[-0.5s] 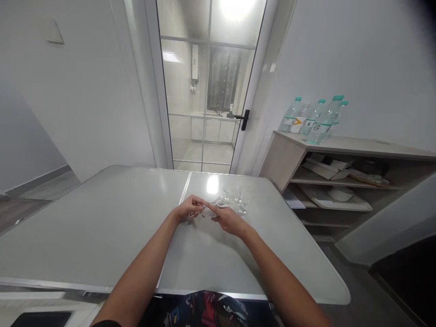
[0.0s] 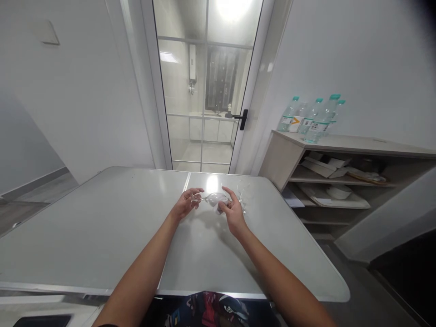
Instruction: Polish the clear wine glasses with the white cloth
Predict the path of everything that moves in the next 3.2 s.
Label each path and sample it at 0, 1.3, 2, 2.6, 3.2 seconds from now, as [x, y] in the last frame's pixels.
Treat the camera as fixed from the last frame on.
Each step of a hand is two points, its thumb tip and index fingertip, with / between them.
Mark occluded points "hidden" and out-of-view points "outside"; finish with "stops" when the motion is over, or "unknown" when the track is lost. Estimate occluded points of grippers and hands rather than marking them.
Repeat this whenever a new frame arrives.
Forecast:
white cloth: [217, 200] [216, 206] [210, 206] [217, 201] [214, 203]
left hand: [191, 197]/[198, 193] [186, 200]/[193, 188] [180, 196]/[188, 182] [188, 200]/[193, 187] [201, 191]/[194, 195]
right hand: [219, 201]/[223, 189] [218, 201]/[217, 191] [211, 215]/[208, 197] [218, 204]/[221, 190] [215, 210]/[212, 196]

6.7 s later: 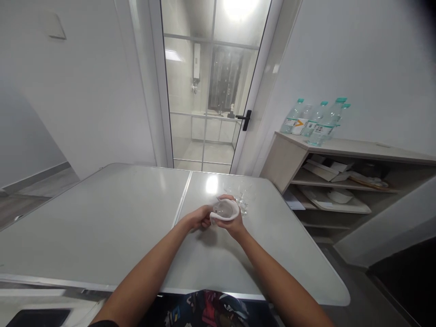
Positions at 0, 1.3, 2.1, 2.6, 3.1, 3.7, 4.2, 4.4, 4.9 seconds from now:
white cloth: [224, 215] [213, 213] [212, 217] [215, 207] [204, 224] [217, 237] [213, 234] [204, 229] [200, 228]
clear wine glass: [222, 210] [212, 200] [213, 199] [201, 194] [194, 197] [197, 199] [199, 199] [195, 196] [208, 202]
left hand: [217, 212]/[209, 214] [214, 199]/[216, 191] [211, 197]/[215, 191] [190, 184]/[191, 177] [184, 183]/[186, 176] [192, 185]/[192, 180] [189, 184]/[193, 179] [182, 185]/[189, 177] [206, 215]/[213, 196]
right hand: [215, 219]/[221, 199] [210, 207]/[210, 212] [209, 208]/[210, 213] [214, 207]/[211, 198] [215, 204]/[208, 217] [216, 218]/[217, 225] [210, 215]/[211, 223] [209, 210]/[205, 211] [209, 213]/[209, 203]

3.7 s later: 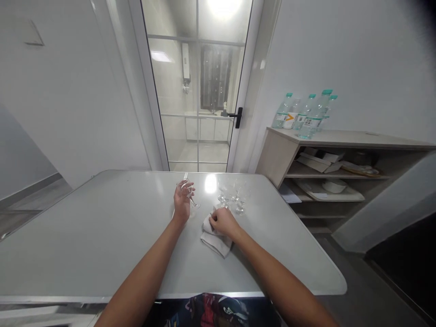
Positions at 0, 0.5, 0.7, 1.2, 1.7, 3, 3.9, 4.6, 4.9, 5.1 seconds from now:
white cloth: [215, 237] [211, 235] [200, 230] [197, 231] [206, 236] [229, 279] stops
clear wine glass: [192, 201] [194, 201] [190, 198] [202, 204] [197, 201] [220, 209] [223, 213] [223, 213] [223, 214] [224, 216]
left hand: [185, 187]/[186, 182] [182, 186]/[187, 181] [175, 188]/[182, 179] [200, 216]/[207, 196] [194, 203]/[201, 188] [221, 217]/[220, 200] [227, 219]/[224, 203] [228, 219]/[225, 203] [227, 219]/[224, 201] [199, 193]/[200, 208]
right hand: [213, 219]/[215, 225] [206, 216]/[208, 224] [205, 211]/[201, 212] [205, 214]/[204, 204] [203, 218]/[202, 214] [220, 297]/[216, 290] [216, 293]/[215, 290] stops

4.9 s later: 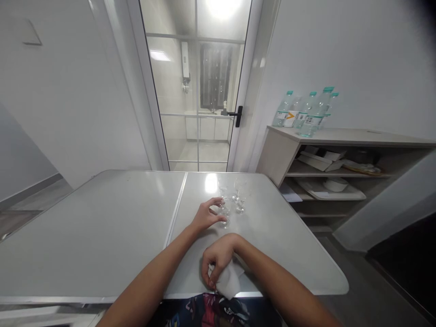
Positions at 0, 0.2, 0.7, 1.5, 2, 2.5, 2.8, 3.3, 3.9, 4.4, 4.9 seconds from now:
pair of clear wine glasses: [222, 193] [222, 193] [222, 193] [222, 193] [222, 193] [222, 193] [222, 193] [222, 193] [222, 193] [222, 193] [232, 201]
left hand: [227, 219]/[224, 200] [199, 193]/[200, 207] [191, 190]/[187, 203] [195, 191]/[190, 204] [196, 191]/[191, 204] [199, 191]/[195, 206] [199, 190]/[196, 206] [201, 192]/[200, 205] [222, 201]/[222, 197] [231, 199]/[229, 197] [228, 204]/[228, 201]

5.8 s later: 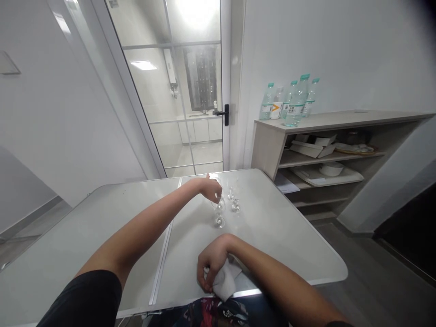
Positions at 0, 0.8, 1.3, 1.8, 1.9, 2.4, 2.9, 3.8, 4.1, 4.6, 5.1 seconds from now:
clear wine glass: [218, 214] [191, 207] [145, 202] [141, 204] [140, 205] stops
pair of clear wine glasses: [218, 204] [198, 201] [154, 198] [149, 200] stops
left hand: [218, 204]/[216, 203] [191, 196]/[194, 196] [147, 192]/[149, 192] unknown

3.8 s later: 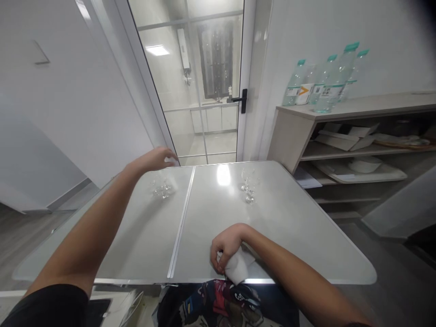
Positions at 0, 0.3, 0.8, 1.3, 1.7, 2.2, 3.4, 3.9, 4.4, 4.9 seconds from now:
white cloth: [237, 266] [237, 265] [237, 263] [238, 264] [237, 264] [238, 266] [238, 266] [238, 266] [238, 265] [217, 197]
pair of clear wine glasses: [247, 188] [247, 188] [247, 189] [247, 189] [242, 190] [220, 188] [146, 203] stops
left hand: [176, 166]/[178, 163] [233, 173]/[232, 172] [250, 180]/[249, 177] [246, 179]/[248, 175] [242, 182]/[244, 176] [217, 181]/[218, 178] [144, 196]/[140, 195] [147, 196]/[142, 194] [143, 193]/[140, 192] [208, 197]/[217, 196]
right hand: [223, 275]/[223, 275] [225, 275]/[224, 274] [223, 274]/[222, 273] [223, 274]/[222, 273] [223, 273]/[222, 273] [224, 273]/[223, 273] [224, 274]/[224, 273] [224, 274]/[223, 274] [225, 274]/[225, 273] [226, 198]/[224, 184]

